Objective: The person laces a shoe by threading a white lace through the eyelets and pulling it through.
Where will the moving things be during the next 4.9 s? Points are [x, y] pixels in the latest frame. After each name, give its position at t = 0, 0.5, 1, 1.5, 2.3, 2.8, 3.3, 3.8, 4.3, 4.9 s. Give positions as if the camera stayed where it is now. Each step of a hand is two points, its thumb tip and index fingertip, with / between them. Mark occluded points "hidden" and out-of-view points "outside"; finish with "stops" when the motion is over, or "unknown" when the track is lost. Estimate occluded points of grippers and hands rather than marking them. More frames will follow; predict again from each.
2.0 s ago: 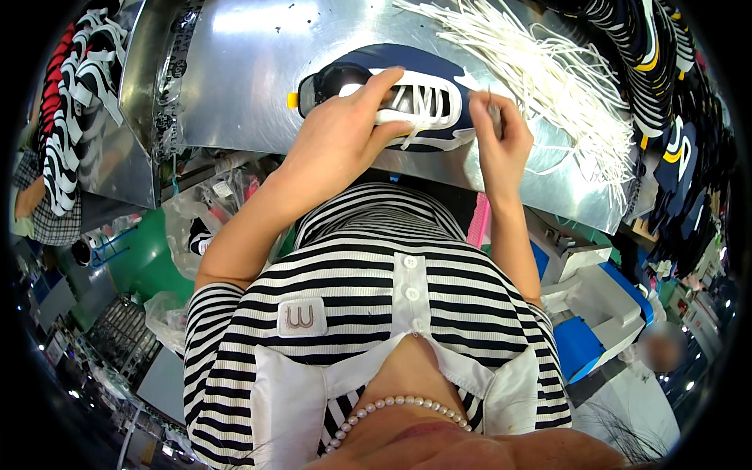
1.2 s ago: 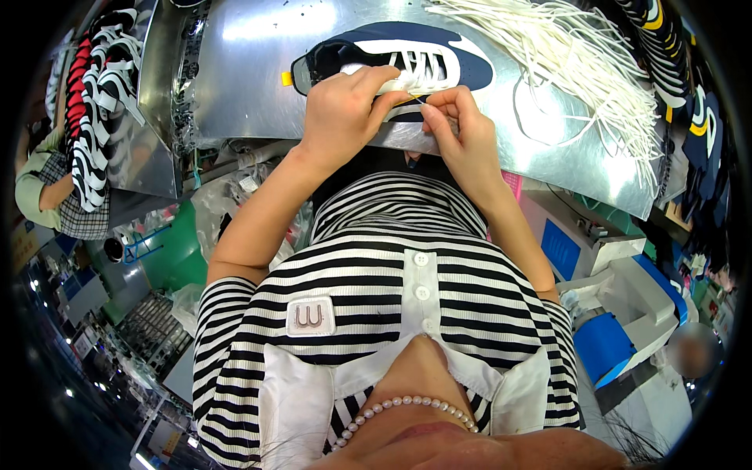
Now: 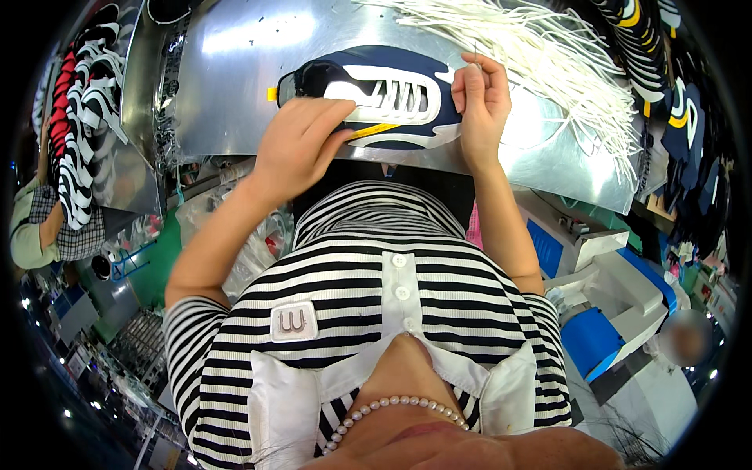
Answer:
navy and white shoe upper: [376, 96] [226, 47] outside outside stops
navy and white shoe upper: hidden outside outside outside [333, 98] [337, 90] [337, 99] [325, 104] [320, 87] [330, 71]
white shoelace: [402, 96] [272, 7] outside outside stops
white shoelace: hidden hidden outside outside [387, 131] [399, 107] [376, 139] [357, 147] [354, 117] [373, 114]
lacing awl: [477, 70] [408, 52] [485, 2] outside [404, 75] [425, 112] [408, 156] [393, 141] [402, 82] [463, 48]
left hand: [344, 133]/[347, 105] [224, 49]/[227, 34] outside outside [333, 76]/[323, 83] [346, 79]/[371, 86] [347, 130]/[358, 110] [343, 140]/[350, 118] [332, 91]/[348, 87] [336, 93]/[332, 78]
right hand: [466, 68]/[463, 58] [398, 58]/[393, 56] outside outside [385, 87]/[380, 70] [397, 106]/[394, 102] [377, 148]/[379, 144] [379, 145]/[381, 131] [398, 94]/[410, 76] [434, 52]/[435, 52]

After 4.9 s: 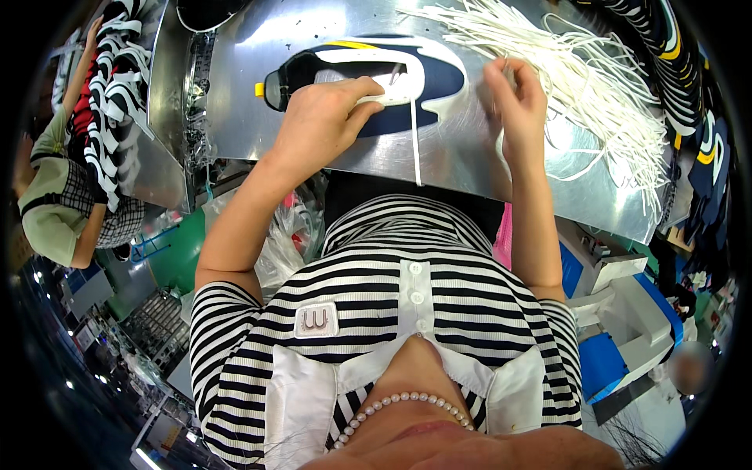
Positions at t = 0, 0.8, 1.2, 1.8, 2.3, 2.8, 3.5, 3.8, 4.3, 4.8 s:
navy and white shoe upper: [370, 85] [393, 90] [390, 88] [399, 87] [395, 103] [411, 89] [414, 97] [405, 97] [425, 90] [420, 83]
white shoelace: [415, 135] [451, 169] [442, 108] [433, 94] [431, 82] [456, 160] [427, 156] [422, 157] [281, 57] [401, 78]
lacing awl: [508, 73] [502, 135] [471, 61] [448, 121] [483, 103] [519, 87] [503, 97] [495, 105] [534, 115] [515, 95]
left hand: [378, 111]/[374, 94] [398, 108]/[396, 90] [423, 101]/[413, 90] [418, 99]/[413, 87] [423, 111]/[428, 96] [412, 136]/[418, 118] [397, 87]/[401, 85] [407, 101]/[407, 98] [161, 67]/[160, 63] [355, 47]/[357, 43]
right hand: [479, 75]/[479, 73] [465, 135]/[464, 122] [438, 60]/[453, 67] [444, 122]/[453, 119] [426, 113]/[437, 104] [490, 93]/[502, 79] [468, 91]/[487, 83] [463, 100]/[479, 88] [500, 112]/[512, 92] [487, 89]/[516, 78]

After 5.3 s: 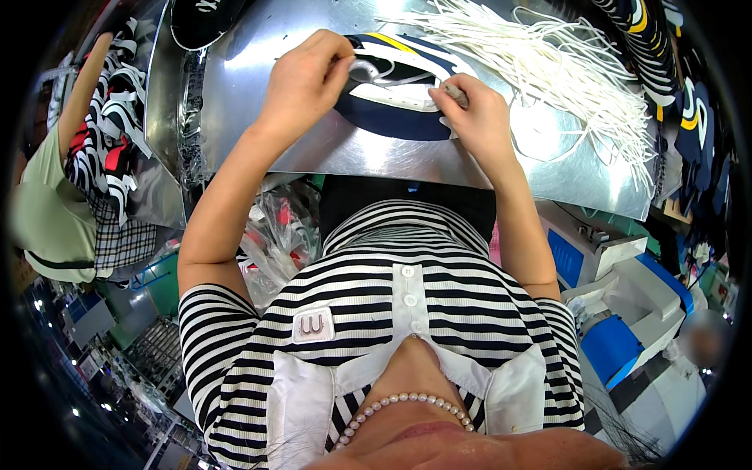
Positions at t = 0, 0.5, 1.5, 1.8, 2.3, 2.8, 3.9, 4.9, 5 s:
navy and white shoe upper: [394, 87] [409, 82] [396, 88] [399, 88] [399, 94] [393, 103] [401, 99] stops
white shoelace: [376, 73] [443, 109] [424, 113] [422, 114] [432, 128] [430, 105] [429, 114] [429, 127] [429, 127]
lacing awl: [455, 94] [470, 99] [442, 95] [445, 95] [468, 74] hidden [435, 137] stops
left hand: [345, 60]/[344, 56] [430, 78]/[430, 72] [414, 86]/[406, 86] [411, 88]/[404, 86] [401, 91]/[402, 105] [388, 111]/[393, 114] [402, 129]/[395, 114] [406, 132]/[402, 118] [408, 132]/[404, 119]
right hand: [431, 94]/[444, 96] [448, 96]/[441, 89] [426, 98]/[442, 78] [442, 98]/[446, 96] [460, 77]/[459, 71] [435, 63]/[439, 51] [431, 138]/[438, 124] [441, 146]/[444, 133] [438, 142]/[444, 131]

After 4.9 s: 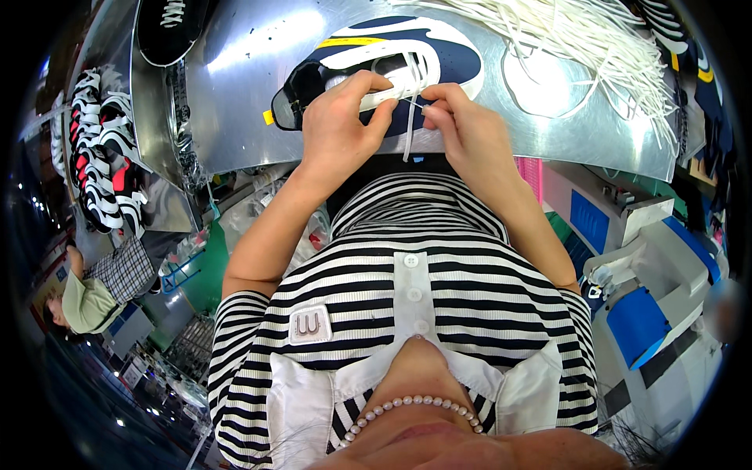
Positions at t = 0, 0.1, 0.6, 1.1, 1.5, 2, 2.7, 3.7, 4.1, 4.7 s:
navy and white shoe upper: [382, 73] [383, 73] [371, 74] [368, 90] [369, 99] [370, 102] [382, 101] [399, 66] [365, 66] [360, 65]
white shoelace: [412, 94] [413, 94] [403, 89] [404, 122] [397, 105] [402, 113] [414, 113] [438, 81] [402, 81] [399, 61]
lacing awl: [428, 108] [426, 107] [456, 123] [407, 84] [407, 56] [424, 88] [433, 86] [468, 121] [459, 119] [435, 66]
left hand: [389, 103]/[382, 90] [391, 104]/[384, 90] [384, 113]/[371, 104] [386, 134]/[377, 127] [380, 97]/[350, 56] [377, 95]/[356, 63] [382, 96]/[370, 55] [424, 112]/[410, 94] [372, 90]/[368, 69] [393, 87]/[377, 71]
right hand: [429, 114]/[430, 99] [425, 110]/[430, 96] [445, 121]/[454, 108] [385, 82]/[380, 69] [378, 67]/[377, 62] [411, 95]/[415, 78] [427, 100]/[435, 83] [434, 120]/[443, 117] [426, 125]/[420, 121] [409, 60]/[414, 46]

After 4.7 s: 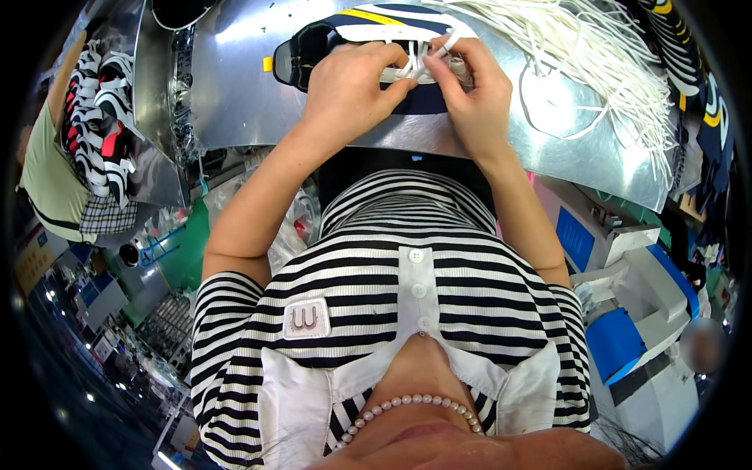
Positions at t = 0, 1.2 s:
white shoelace: [423, 59] [421, 102]
lacing awl: [458, 70] [471, 88]
left hand: [412, 84]/[397, 65] [398, 107]/[399, 102]
right hand: [434, 60]/[441, 47] [451, 97]/[444, 70]

